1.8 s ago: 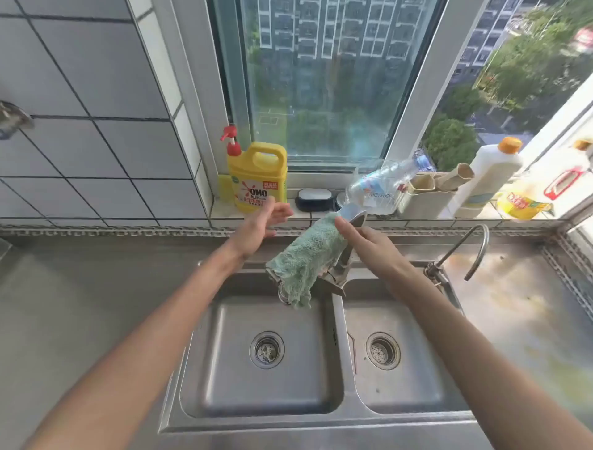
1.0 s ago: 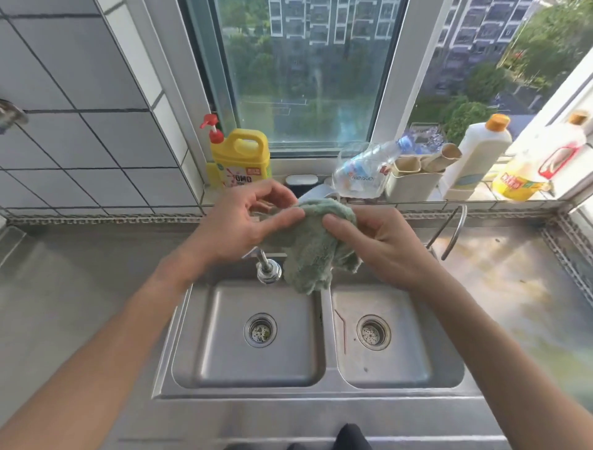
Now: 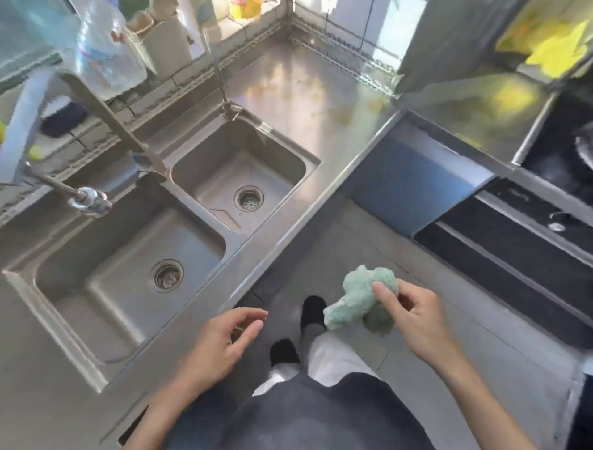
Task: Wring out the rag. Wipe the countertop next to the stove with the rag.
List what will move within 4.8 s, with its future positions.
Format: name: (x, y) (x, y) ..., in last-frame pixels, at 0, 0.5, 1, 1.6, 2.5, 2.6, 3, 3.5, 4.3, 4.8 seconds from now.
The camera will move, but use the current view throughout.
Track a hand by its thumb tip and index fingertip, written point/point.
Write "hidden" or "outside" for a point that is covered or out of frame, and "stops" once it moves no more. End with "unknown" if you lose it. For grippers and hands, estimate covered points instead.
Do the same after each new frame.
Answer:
green rag: (361, 297) (514, 371) (578, 327) (582, 181) (575, 71) (570, 63) (548, 48) (530, 96) (512, 130) (512, 128)
left hand: (259, 325)/(268, 318) (376, 314)/(384, 314) (439, 289)/(448, 291) (459, 168)/(464, 170) (507, 83)/(509, 86) (522, 77)/(518, 81) (534, 54)/(519, 55) (524, 84)/(509, 97) (451, 121)/(451, 123) (421, 131)/(428, 121)
right hand: (376, 285)/(381, 306) (542, 366)/(525, 385) outside outside (575, 63)/(582, 73) (578, 51)/(578, 68) (576, 24)/(566, 44) (547, 77)/(551, 91) (498, 139)/(505, 124) (504, 136)/(502, 125)

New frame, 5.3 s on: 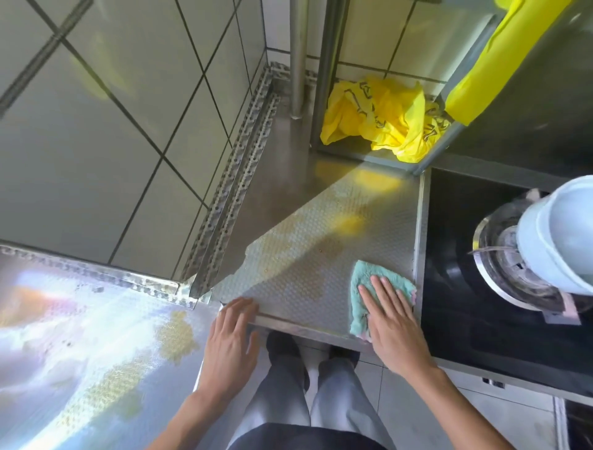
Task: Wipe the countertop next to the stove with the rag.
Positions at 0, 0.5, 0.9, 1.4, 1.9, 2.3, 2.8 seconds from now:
green rag: (379, 295) (352, 299) (322, 267) (332, 249) (341, 258) (278, 279) (267, 233)
left hand: (253, 332)/(257, 309) (244, 336)/(248, 310) (244, 337)/(249, 311) (244, 342)/(249, 312) (245, 345)/(250, 312) (246, 346)/(249, 311) (251, 340)/(251, 313)
right hand: (373, 317)/(368, 287) (351, 319)/(340, 292) (307, 284)/(309, 257) (315, 264)/(320, 238) (332, 279)/(329, 255) (276, 303)/(263, 280) (259, 255)/(251, 234)

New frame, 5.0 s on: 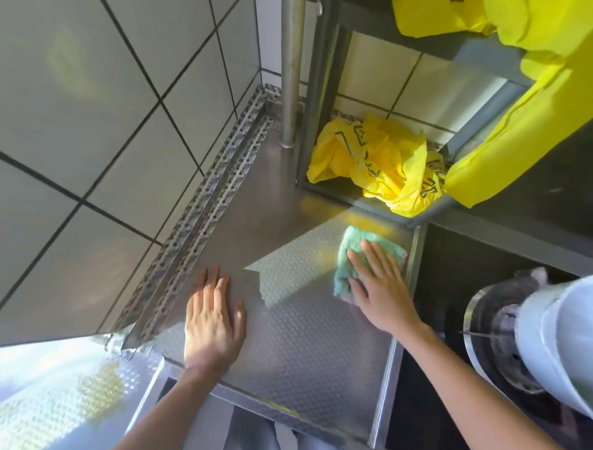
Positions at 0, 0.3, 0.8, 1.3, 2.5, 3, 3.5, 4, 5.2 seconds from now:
green rag: (366, 259) (292, 255) (301, 226) (290, 216) (295, 215) (362, 246) (323, 294) (327, 294) (340, 253)
left hand: (237, 302)/(220, 281) (237, 307)/(220, 284) (238, 306)/(222, 282) (237, 306)/(222, 282) (239, 306)/(222, 283) (237, 307)/(220, 283) (239, 307)/(221, 283) (260, 342)/(248, 315) (238, 348)/(219, 325)
right hand: (353, 279)/(352, 254) (282, 277)/(277, 254) (286, 246)/(283, 222) (273, 236)/(272, 214) (278, 240)/(278, 213) (351, 265)/(347, 241) (324, 322)/(309, 295) (316, 320)/(309, 289) (312, 275)/(322, 246)

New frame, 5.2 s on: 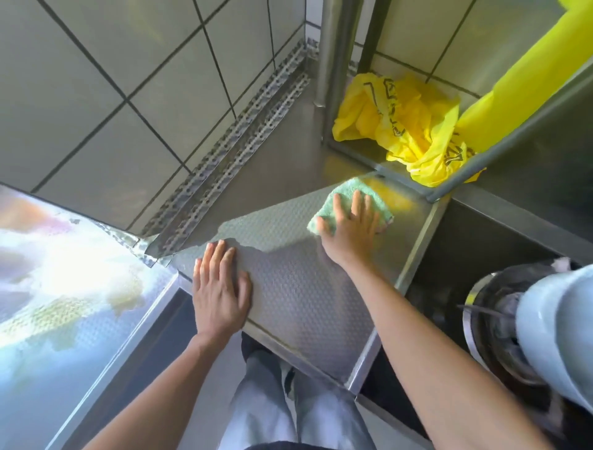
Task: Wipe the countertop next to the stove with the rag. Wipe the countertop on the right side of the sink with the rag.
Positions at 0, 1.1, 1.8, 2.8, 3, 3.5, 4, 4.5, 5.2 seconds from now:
green rag: (351, 208) (305, 203) (348, 224) (306, 253) (288, 315) outside outside (32, 386) (37, 337)
left hand: (243, 272)/(230, 251) (247, 259)/(225, 242) (245, 261)/(226, 242) (257, 301)/(242, 271) (238, 340)/(239, 313) outside outside outside outside
right hand: (321, 223)/(336, 200) (305, 223)/(291, 207) (340, 249)/(335, 226) (297, 279)/(289, 252) (297, 344)/(274, 323) outside outside (39, 382)/outside (48, 368)/(28, 362)

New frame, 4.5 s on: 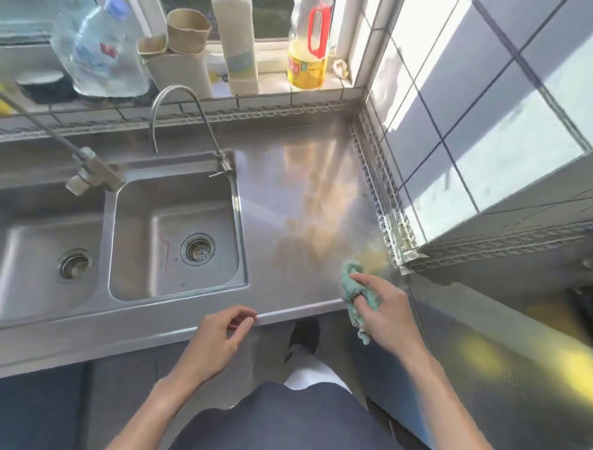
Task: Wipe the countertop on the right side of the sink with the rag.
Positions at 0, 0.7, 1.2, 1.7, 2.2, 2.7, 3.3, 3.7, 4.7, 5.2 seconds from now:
green rag: (358, 297) (309, 248) (296, 233) (311, 226) (345, 243) (374, 257) (362, 220) (323, 237) (304, 173) (333, 157)
left hand: (251, 320)/(259, 318) (259, 234)/(260, 216) (255, 231)/(259, 213) (251, 239)/(255, 219) (272, 250)/(265, 226) (277, 250)/(265, 227) (277, 248)/(265, 225) (266, 233)/(257, 217) (265, 222)/(253, 205) (268, 221)/(255, 203)
right hand: (355, 296)/(348, 274) (304, 271)/(294, 256) (280, 250)/(280, 233) (295, 238)/(295, 219) (333, 257)/(333, 233) (369, 278)/(364, 251) (353, 231)/(349, 212) (325, 261)/(310, 241) (295, 189)/(287, 169) (320, 165)/(320, 151)

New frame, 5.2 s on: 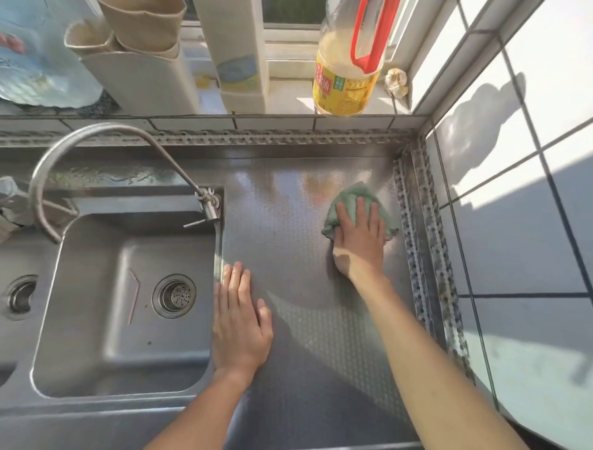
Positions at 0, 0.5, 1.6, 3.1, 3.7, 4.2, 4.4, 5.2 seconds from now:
green rag: (359, 214) (362, 223) (271, 219) (373, 359) (355, 405) (285, 382) (320, 401) (286, 372)
left hand: (255, 301)/(241, 271) (253, 301)/(239, 272) (253, 302)/(239, 273) (257, 334)/(248, 306) (269, 409)/(264, 370) (246, 419)/(246, 395) outside/(183, 429) outside/(121, 437)
right hand: (339, 225)/(341, 200) (349, 240)/(346, 215) (269, 241)/(253, 220) (362, 390)/(353, 354) (349, 442)/(333, 406) (271, 418)/(260, 382) (321, 439)/(300, 406) (284, 408)/(267, 378)

